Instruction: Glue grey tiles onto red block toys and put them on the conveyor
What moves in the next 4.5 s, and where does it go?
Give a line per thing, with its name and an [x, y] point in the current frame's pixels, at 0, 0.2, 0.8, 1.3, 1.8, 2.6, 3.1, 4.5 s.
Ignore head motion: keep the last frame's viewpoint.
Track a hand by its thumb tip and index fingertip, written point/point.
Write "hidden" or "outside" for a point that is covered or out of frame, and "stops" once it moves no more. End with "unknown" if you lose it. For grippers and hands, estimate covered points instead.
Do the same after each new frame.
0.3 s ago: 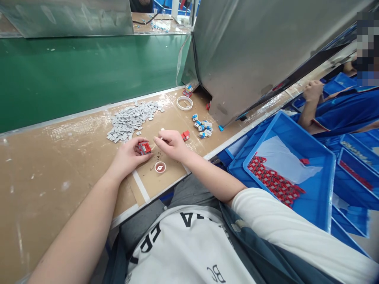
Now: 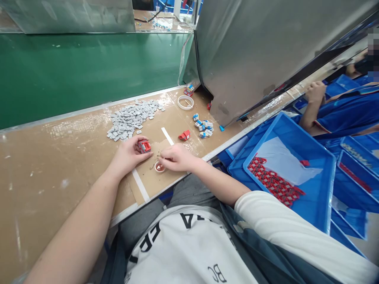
red block toy: [144, 147] [144, 147] [145, 146] [145, 146] [145, 147] [142, 145] [139, 141] [108, 139]
thin glue applicator stick: [159, 162] [160, 161] [150, 140] [150, 141] [150, 142] [159, 147] [162, 164] [162, 164]
left hand: [156, 153]/[149, 141] [157, 154]/[149, 142] [156, 153]/[150, 142] [155, 153]/[150, 142] [155, 153]/[149, 142] [155, 152]/[147, 141] [151, 148]/[144, 136] [87, 132]/[117, 137]
right hand: [159, 160]/[171, 163] [158, 156]/[172, 160] [148, 135]/[161, 143] [148, 135]/[161, 143] [148, 139]/[162, 146] [156, 145]/[172, 152] [178, 136]/[183, 142] [130, 127]/[122, 124]

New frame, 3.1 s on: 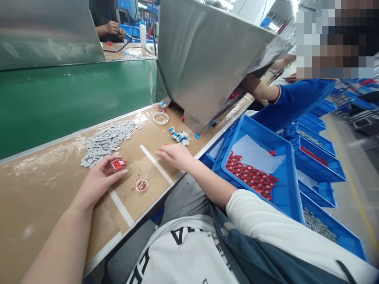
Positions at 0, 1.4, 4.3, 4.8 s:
red block toy: [117, 165] [81, 169] hidden hidden
left hand: [130, 169]/[123, 158] [55, 167]/[92, 165] unknown
right hand: [156, 152]/[164, 157] [104, 154]/[97, 151] unknown

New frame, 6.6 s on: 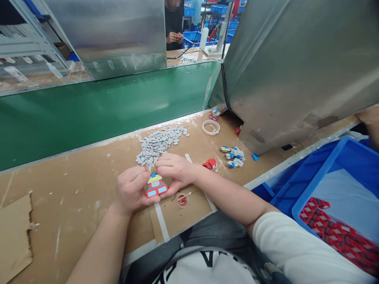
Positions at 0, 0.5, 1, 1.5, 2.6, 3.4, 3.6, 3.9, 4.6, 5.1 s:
red block toy: [156, 189] [156, 189] [153, 180] [151, 173] [153, 169] [149, 163] [150, 168] stops
blue, yellow and white toy top piece: [155, 178] [154, 178] [153, 172] [151, 167] hidden [153, 171] [154, 177] stops
left hand: [160, 198]/[150, 186] [161, 195]/[148, 188] [154, 183]/[150, 182] [150, 176]/[148, 178] [152, 163]/[146, 176] [152, 174]/[146, 162] [153, 183]/[147, 163] [155, 184]/[151, 166] stops
right hand: [153, 197]/[159, 179] [153, 197]/[159, 179] [150, 191]/[164, 176] [148, 185]/[161, 173] [147, 173]/[162, 172] [152, 182]/[147, 158] [155, 187]/[146, 163] stops

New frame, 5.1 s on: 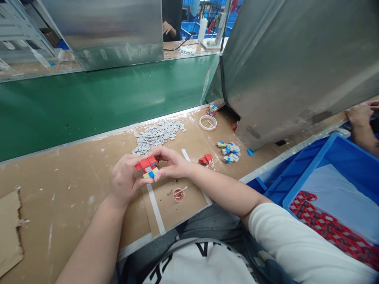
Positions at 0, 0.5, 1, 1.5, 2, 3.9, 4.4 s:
red block toy: [146, 165] [147, 165] [146, 165] [146, 165] [146, 165] hidden [181, 87]
blue, yellow and white toy top piece: [150, 174] [151, 174] [151, 174] [151, 174] [151, 175] hidden [181, 82]
left hand: [152, 180]/[147, 159] [152, 181]/[147, 159] [152, 180]/[147, 160] [152, 181]/[147, 160] [151, 180]/[147, 160] [159, 162]/[157, 166] [161, 162]/[159, 166]

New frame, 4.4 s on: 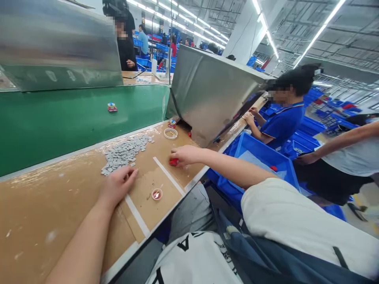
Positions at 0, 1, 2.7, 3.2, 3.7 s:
red block toy: [174, 160] [126, 169] hidden [127, 181] [118, 179]
thin glue applicator stick: [158, 192] [157, 189] [142, 179] [158, 192] [160, 192]
left hand: [137, 171]/[134, 177] [126, 163]/[128, 166] unknown
right hand: [175, 166]/[171, 160] [156, 192]/[168, 189] [143, 174]/[153, 178] [159, 190]/[172, 188] [131, 167]/[135, 165]

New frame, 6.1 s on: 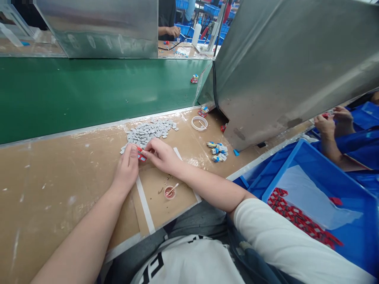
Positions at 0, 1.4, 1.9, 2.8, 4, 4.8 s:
red block toy: [141, 155] [139, 164] [140, 165] [138, 164] [150, 165] [154, 168]
thin glue applicator stick: [173, 189] [173, 189] [173, 189] [173, 189] [171, 186] [166, 165]
small grey tile: [141, 152] hidden hidden hidden hidden [152, 167]
left hand: [135, 145]/[140, 153] [135, 154]/[140, 160] [137, 157]/[140, 163] [130, 145]/[142, 161] [162, 174]/[158, 160] [164, 178]/[158, 163]
right hand: [142, 152]/[146, 155] [141, 165]/[143, 166] [142, 167]/[143, 169] [149, 159]/[158, 164] [170, 184]/[181, 188] [168, 159]/[177, 168]

